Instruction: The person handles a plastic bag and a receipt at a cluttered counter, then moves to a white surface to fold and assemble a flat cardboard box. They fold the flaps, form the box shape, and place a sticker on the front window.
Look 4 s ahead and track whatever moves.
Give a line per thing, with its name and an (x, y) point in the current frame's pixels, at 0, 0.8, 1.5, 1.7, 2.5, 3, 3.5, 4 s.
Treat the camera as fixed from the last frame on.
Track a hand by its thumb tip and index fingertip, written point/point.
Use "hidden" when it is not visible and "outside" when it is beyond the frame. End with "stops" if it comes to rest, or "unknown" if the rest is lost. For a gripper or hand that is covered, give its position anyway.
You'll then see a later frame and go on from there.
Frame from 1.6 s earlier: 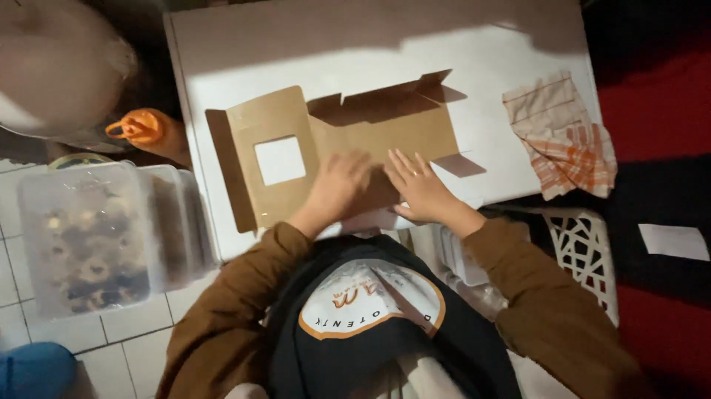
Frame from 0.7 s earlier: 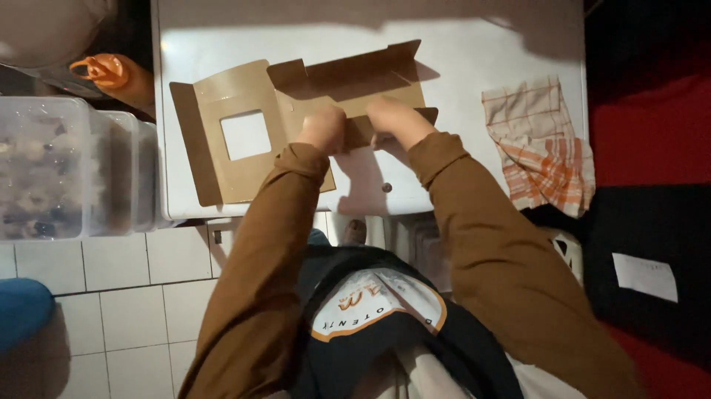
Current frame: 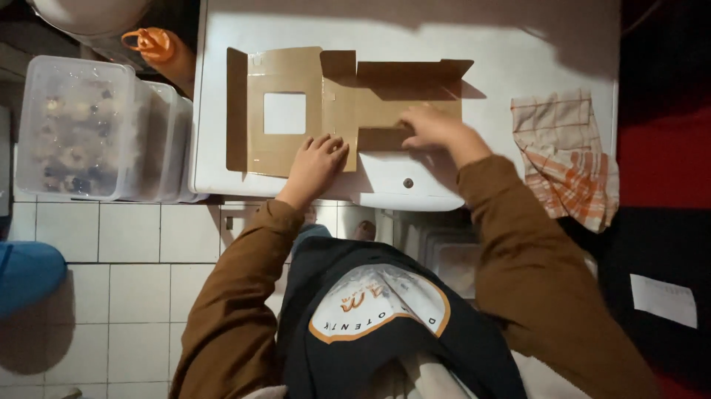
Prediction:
brown cardboard box with window: (342, 109) (345, 100) (355, 100) (354, 95) (345, 99) (354, 99) (354, 100) (345, 94)
left hand: (343, 167)/(347, 146) (297, 167)/(305, 128) (289, 142)/(290, 132) (282, 135)/(282, 114) (256, 148)/(255, 144) (259, 146)/(256, 132) (251, 157)/(252, 154) (244, 148)/(249, 148)
right hand: (398, 148)/(394, 129) (351, 143)/(353, 129) (318, 148)/(321, 132) (320, 151)/(326, 132) (308, 147)/(312, 134) (309, 146)/(313, 134) (271, 163)/(269, 154) (272, 155)/(268, 149)

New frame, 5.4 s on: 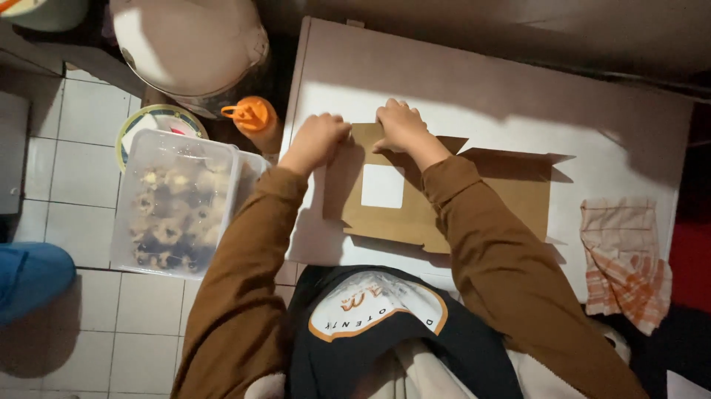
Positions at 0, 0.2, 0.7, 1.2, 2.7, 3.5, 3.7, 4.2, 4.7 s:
brown cardboard box with window: (433, 194) (433, 196) (440, 195) (433, 205) (489, 177) (502, 176) (496, 167) (630, 209) (531, 304)
left hand: (334, 145)/(343, 136) (335, 163)/(346, 151) (352, 164)/(364, 145) (355, 178)/(363, 146) (538, 269)/(537, 261) (561, 274)/(563, 270) (553, 244)/(549, 238) (617, 243)/(610, 225) (531, 223)/(506, 212)
right hand: (375, 150)/(381, 126) (374, 153)/(384, 131) (381, 177)/(374, 154) (387, 181)/(386, 155) (548, 276)/(556, 287) (580, 289)/(588, 291) (564, 276)/(573, 275) (647, 242)/(706, 221) (603, 290)/(628, 278)

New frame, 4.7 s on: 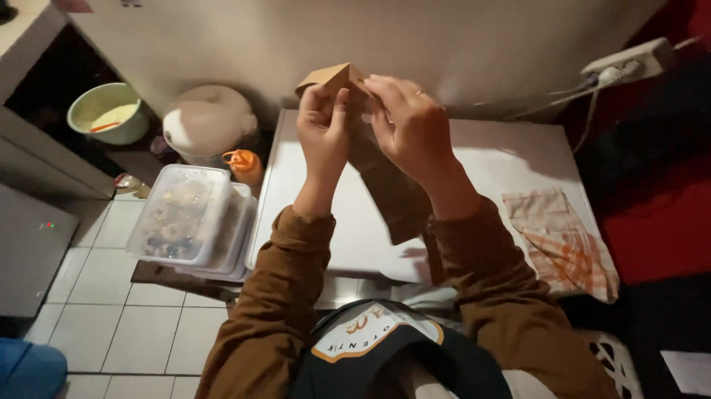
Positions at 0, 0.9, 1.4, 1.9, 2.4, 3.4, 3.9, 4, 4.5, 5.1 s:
brown cardboard box with window: (369, 150) (332, 122) (323, 119) (327, 102) (359, 123) (350, 159) (355, 184) (352, 184) (372, 158) (365, 182)
left hand: (347, 97)/(338, 98) (373, 109)/(375, 97) (372, 114)/(366, 100) (358, 119)/(353, 96) (329, 78)/(322, 66) (394, 150)/(380, 151) (407, 188)/(401, 173) (406, 190)/(403, 174) (399, 176)/(395, 167) (410, 207)/(407, 210)
right hand: (373, 104)/(369, 84) (386, 107)/(384, 94) (382, 102)/(375, 99) (362, 108)/(366, 101) (368, 159)/(388, 113) (408, 157)/(415, 158) (413, 168)/(415, 171) (411, 173)/(412, 172) (403, 201)/(429, 156) (401, 216)/(408, 182)

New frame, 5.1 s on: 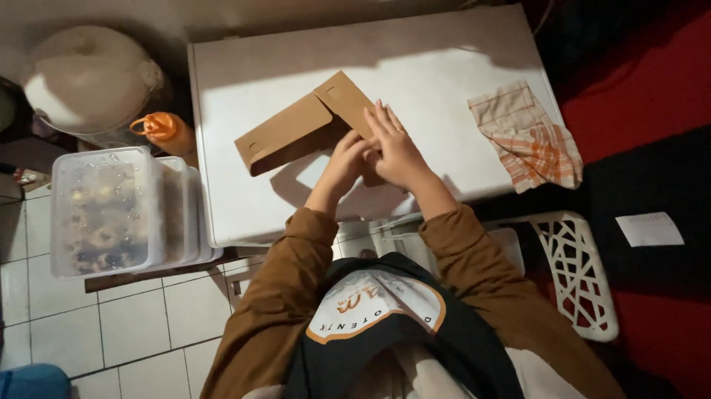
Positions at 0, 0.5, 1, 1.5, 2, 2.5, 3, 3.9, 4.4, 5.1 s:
brown cardboard box with window: (317, 122) (325, 136) (334, 134) (332, 130) (354, 99) (320, 125) (307, 111) (285, 101) (284, 107) (315, 99)
left hand: (374, 141)/(371, 143) (398, 164)/(399, 159) (380, 137)/(380, 131) (377, 133)/(382, 130) (316, 86)/(320, 95) (326, 87)/(328, 82) (314, 97)/(319, 101) (312, 110)/(311, 98) (318, 109)/(318, 100) (281, 74)/(278, 61)
right hand: (367, 153)/(366, 111) (371, 128)/(372, 110) (388, 133)/(394, 130) (386, 133)/(388, 129) (392, 147)/(430, 93) (361, 102)/(348, 75) (347, 100)/(324, 76) (327, 97)/(325, 93) (326, 90)/(326, 88) (363, 131)/(368, 67)

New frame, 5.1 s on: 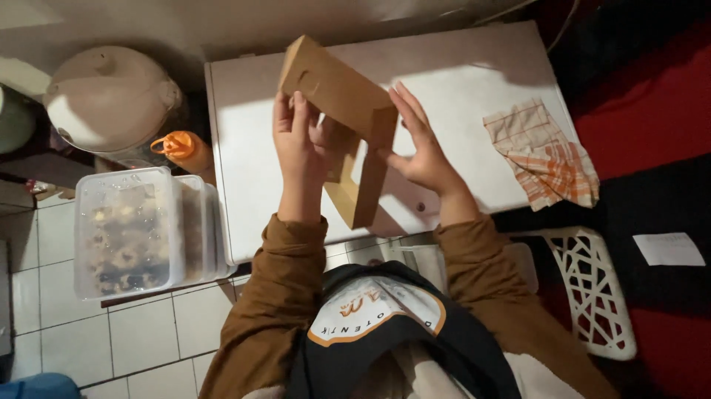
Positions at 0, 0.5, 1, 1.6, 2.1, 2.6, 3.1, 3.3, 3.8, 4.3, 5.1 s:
brown cardboard box with window: (342, 124) (342, 127) (337, 125) (351, 138) (356, 150) (334, 147) (326, 110) (325, 110) (325, 136) stops
left hand: (306, 97)/(303, 84) (345, 109)/(343, 96) (374, 145)/(362, 122) (368, 146)/(371, 136) (370, 155)/(372, 155) (333, 131)/(339, 135) (283, 148)/(304, 137) (305, 150)/(305, 137) (111, 398)/(88, 387) outside outside
right hand: (385, 152)/(393, 91) (387, 158)/(369, 142) (361, 144)/(373, 98) (377, 136)/(381, 134) (385, 143)/(383, 142) (386, 191)/(375, 141) (384, 109)/(381, 78) (349, 88)/(357, 72) outside outside outside

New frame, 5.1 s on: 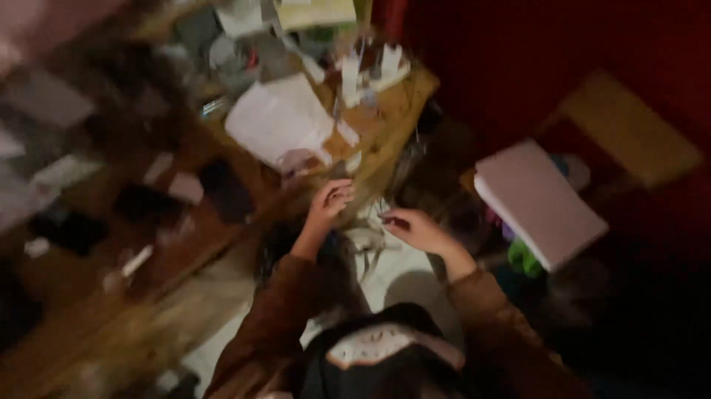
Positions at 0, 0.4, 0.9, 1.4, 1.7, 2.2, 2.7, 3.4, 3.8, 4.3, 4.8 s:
yellow sticker sheet: (315, 11) (315, 11) (338, 26) (169, 177) (52, 380) outside hidden hidden hidden hidden hidden
left hand: (345, 198)/(346, 183) (326, 115)/(326, 109) (362, 51)/(361, 48) (196, 214)/(205, 183) (80, 376)/(117, 332) outside outside outside unknown
right hand: (386, 223)/(380, 214) (374, 18)/(370, 12) (383, 54)/(388, 29) (222, 157)/(214, 150) (133, 330)/(130, 325) outside outside unknown

